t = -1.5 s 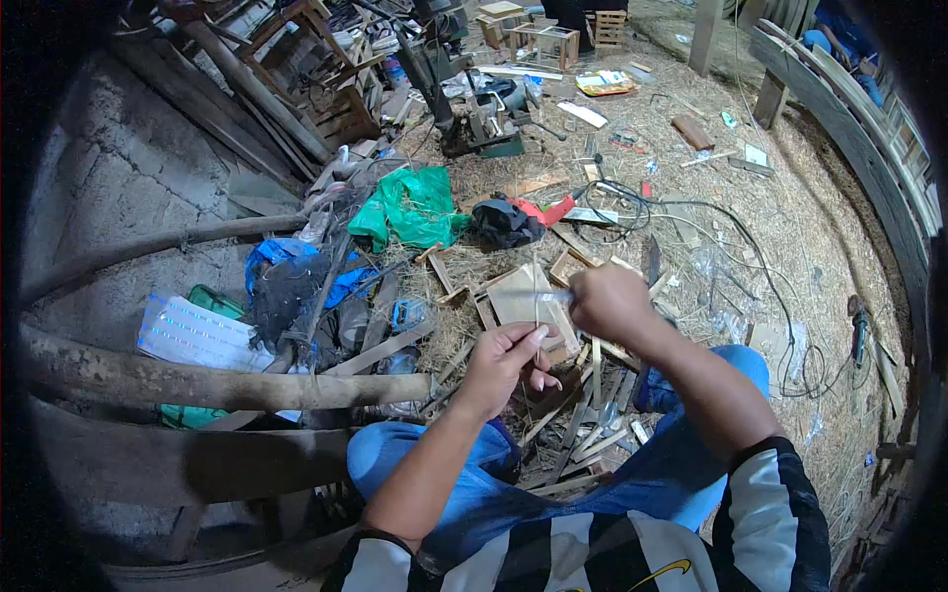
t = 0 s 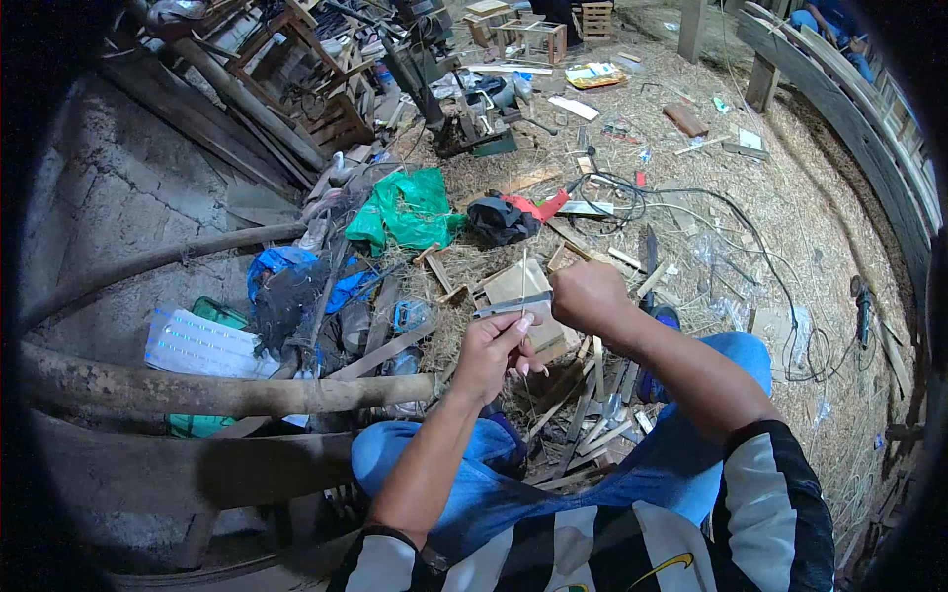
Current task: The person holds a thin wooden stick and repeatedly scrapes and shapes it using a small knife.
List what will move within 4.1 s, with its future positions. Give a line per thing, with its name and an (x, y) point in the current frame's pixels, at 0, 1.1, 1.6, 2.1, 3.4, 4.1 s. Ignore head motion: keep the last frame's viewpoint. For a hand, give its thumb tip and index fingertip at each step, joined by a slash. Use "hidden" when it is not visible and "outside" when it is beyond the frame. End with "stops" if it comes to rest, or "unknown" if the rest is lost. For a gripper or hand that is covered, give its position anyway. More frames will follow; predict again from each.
small knife: (535, 299) (533, 308) (574, 248) (553, 224) (577, 239) (541, 287)
thin wooden stick: (523, 296) (527, 302) (542, 316) (543, 312) (534, 311) (531, 300)
left hand: (527, 320)/(539, 323) (532, 324)/(542, 324) (541, 337)/(552, 339) (540, 333)/(560, 331) (532, 325)/(550, 341) (520, 314)/(539, 328)
right hand: (567, 298)/(571, 297) (560, 309)/(567, 307) (595, 253)/(599, 254) (536, 259)/(551, 270) (599, 251)/(601, 249) (574, 288)/(578, 288)

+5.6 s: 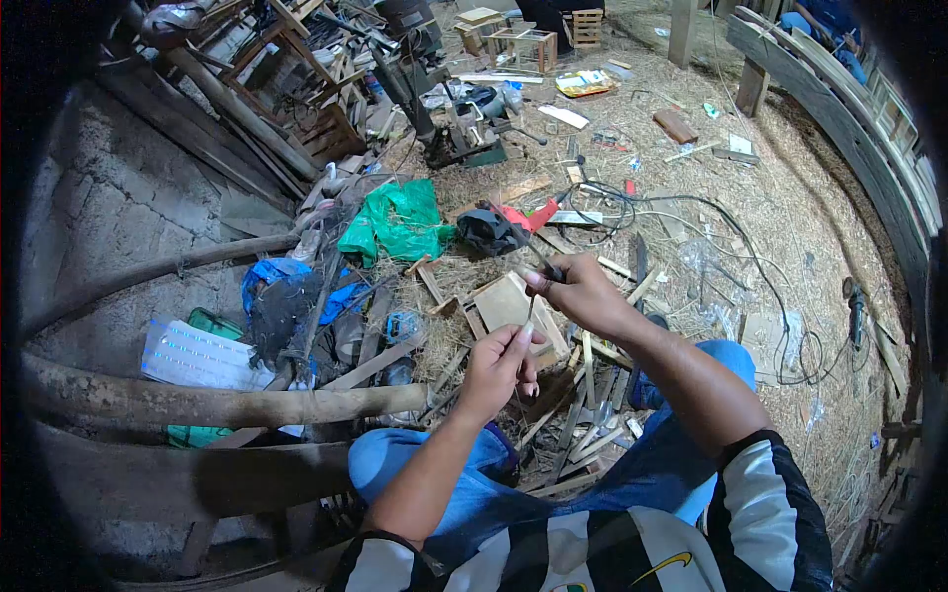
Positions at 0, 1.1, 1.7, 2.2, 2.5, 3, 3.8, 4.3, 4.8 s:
small knife: (536, 256) (526, 232) (487, 269) (482, 285) (477, 286) (477, 289) (491, 261) (481, 293) (489, 282)
thin wooden stick: (530, 312) (466, 273) (467, 255) (476, 283) (472, 281) (492, 287) stops
left hand: (526, 330)/(542, 342) (457, 278)/(460, 270) (462, 281)/(480, 288) (469, 296)/(492, 314) (468, 294)/(493, 314) (485, 300)/(509, 314) (491, 305)/(514, 315) (481, 302)/(502, 321) (476, 304)/(493, 323)
right hand: (524, 279)/(540, 295) (504, 275)/(516, 278) (512, 280)/(526, 275) (506, 291)/(520, 280) (502, 293)/(514, 283) (500, 295)/(501, 283) (507, 270)/(495, 269) (509, 296)/(516, 288) (515, 281)/(524, 273)

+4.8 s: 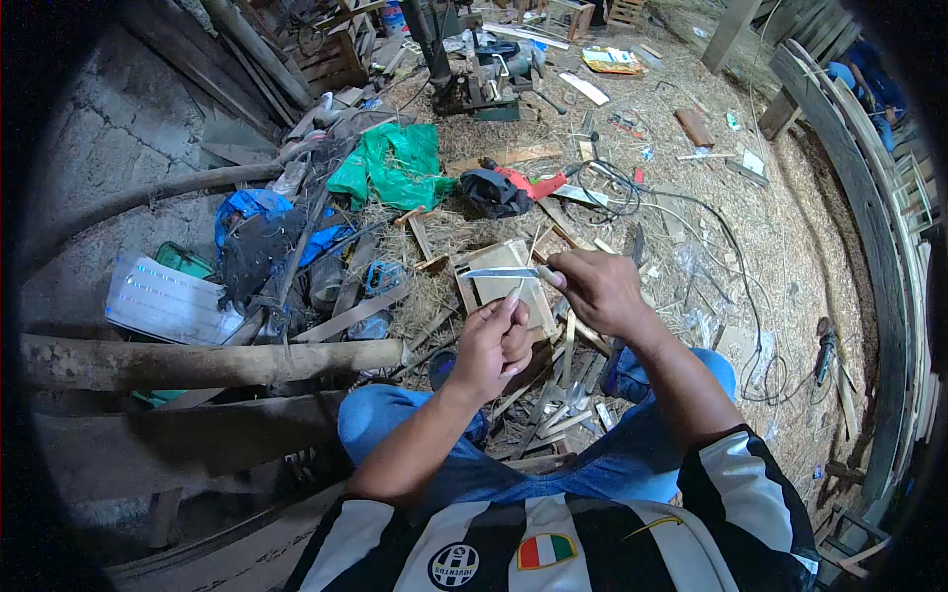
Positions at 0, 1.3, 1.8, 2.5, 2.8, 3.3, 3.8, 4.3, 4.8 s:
small knife: (521, 272) (505, 286) (563, 207) (520, 254) (508, 282) (559, 216) (536, 234) (530, 243) (506, 302)
thin wooden stick: (520, 284) (501, 285) (505, 289) (504, 282) (508, 287) (512, 278) (527, 295) (520, 289) (521, 288)
left hand: (505, 295)/(522, 320) (489, 296)/(493, 328) (491, 298)/(497, 331) (493, 293)/(505, 322) (493, 298)/(502, 327) (503, 301)/(517, 329) (512, 312)/(523, 344) (504, 310)/(509, 345) (509, 307)/(522, 335)
right hand: (551, 278)/(560, 269) (535, 291)/(543, 284) (586, 222)/(594, 224) (557, 254)/(568, 253) (538, 285)/(549, 276) (577, 238)/(585, 236) (566, 249)/(578, 247) (561, 255)/(574, 251) (535, 304)/(547, 294)

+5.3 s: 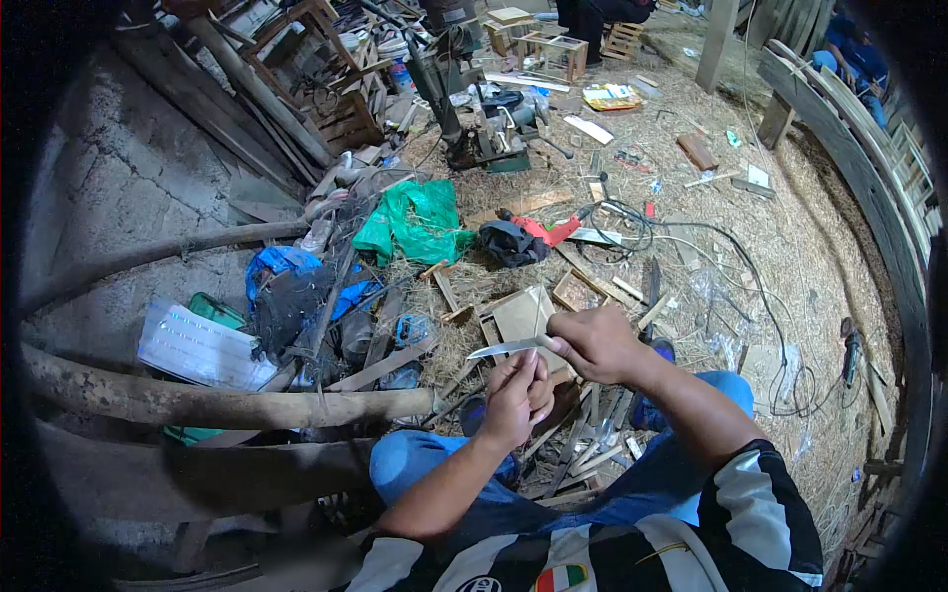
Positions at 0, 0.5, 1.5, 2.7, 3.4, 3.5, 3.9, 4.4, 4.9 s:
small knife: (523, 343) (575, 253) (535, 320) (525, 332) (569, 261) (574, 252) (522, 346) (574, 263) (561, 292)
thin wooden stick: (536, 329) (541, 334) (486, 314) (535, 319) (529, 328) (529, 329) (535, 329) (547, 337) (549, 340)
left hand: (525, 348)/(541, 374) (531, 349)/(542, 376) (512, 334)/(522, 341) (536, 354)/(547, 355) (524, 352)/(538, 357) (525, 353)/(536, 359) (534, 355)/(541, 358) (542, 363)/(543, 362) (555, 366)/(559, 360)
right hand: (551, 342)/(564, 331) (585, 271)/(580, 257) (542, 338)/(551, 344) (556, 331)/(569, 322) (591, 269)/(598, 266) (596, 265)/(605, 263) (550, 345)/(564, 337) (566, 291)/(564, 300) (562, 299)/(568, 304)

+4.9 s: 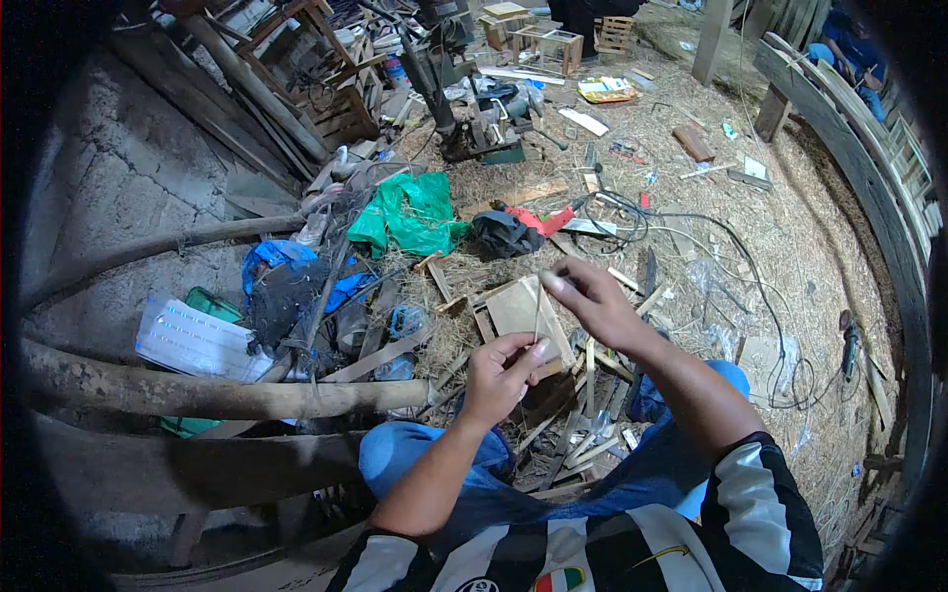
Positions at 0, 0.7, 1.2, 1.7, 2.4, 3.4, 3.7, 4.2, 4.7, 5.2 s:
small knife: (548, 274) (534, 276) (536, 281) (541, 280) (541, 262) (524, 287) (519, 294) (508, 319) (543, 258) (503, 331)
thin wooden stick: (536, 323) (518, 319) (525, 323) (533, 330) (522, 328) (501, 321) (516, 324) (514, 314) (518, 322) (514, 316)
left hand: (543, 349)/(547, 344) (523, 343)/(526, 339) (529, 348)/(534, 348) (534, 342)/(547, 356) (521, 345)/(539, 354) (499, 329)/(517, 342) (515, 337)/(529, 351) (516, 335)/(529, 339) (520, 342)/(533, 345) (515, 335)/(526, 338)
right hand: (549, 280)/(556, 286) (555, 283)/(574, 283) (559, 288)/(570, 280) (542, 292)/(549, 298) (564, 274)/(577, 272) (552, 290)/(566, 288) (544, 295)/(556, 291) (536, 317)/(549, 311) (568, 270)/(585, 273) (529, 331)/(546, 326)

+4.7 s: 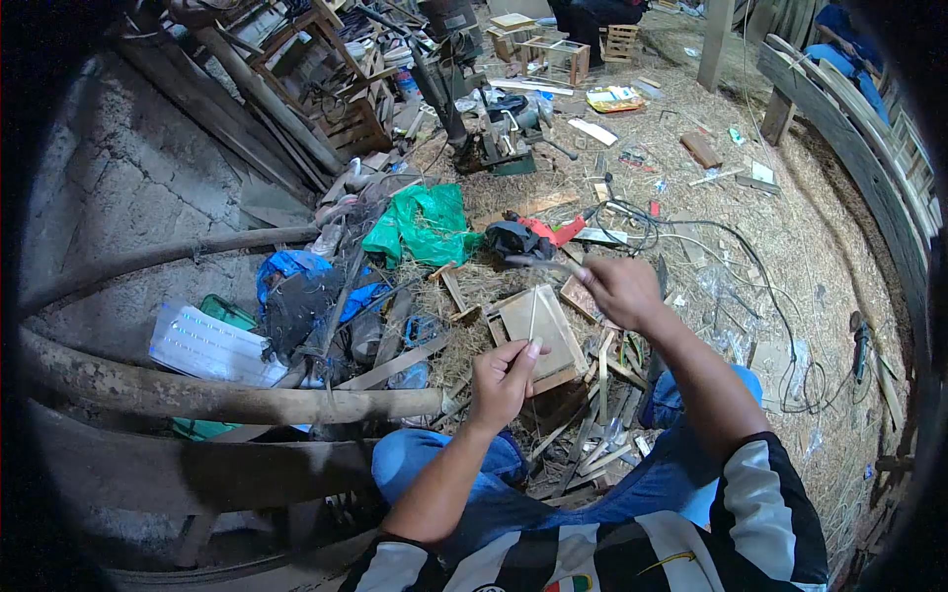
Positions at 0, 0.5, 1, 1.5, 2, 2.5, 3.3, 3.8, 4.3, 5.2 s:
small knife: (555, 265) (518, 335) (536, 299) (533, 306) (518, 329) (561, 255) (526, 324) (520, 328) (551, 256) (510, 329)
left hand: (534, 346)/(547, 349) (529, 339)/(540, 343) (525, 337)/(535, 342) (525, 337)/(537, 339) (525, 340)/(535, 343) (534, 346)/(540, 350) (530, 344)/(536, 341) (525, 340)/(537, 342) (535, 346)/(543, 348) (521, 339)/(530, 334)
right hand: (580, 275)/(596, 279) (543, 335)/(559, 330) (558, 303)/(571, 297) (555, 307)/(569, 304) (543, 331)/(557, 326) (581, 266)/(596, 272) (549, 323)/(565, 320) (544, 327)/(560, 323) (567, 275)/(578, 286) (539, 331)/(554, 325)

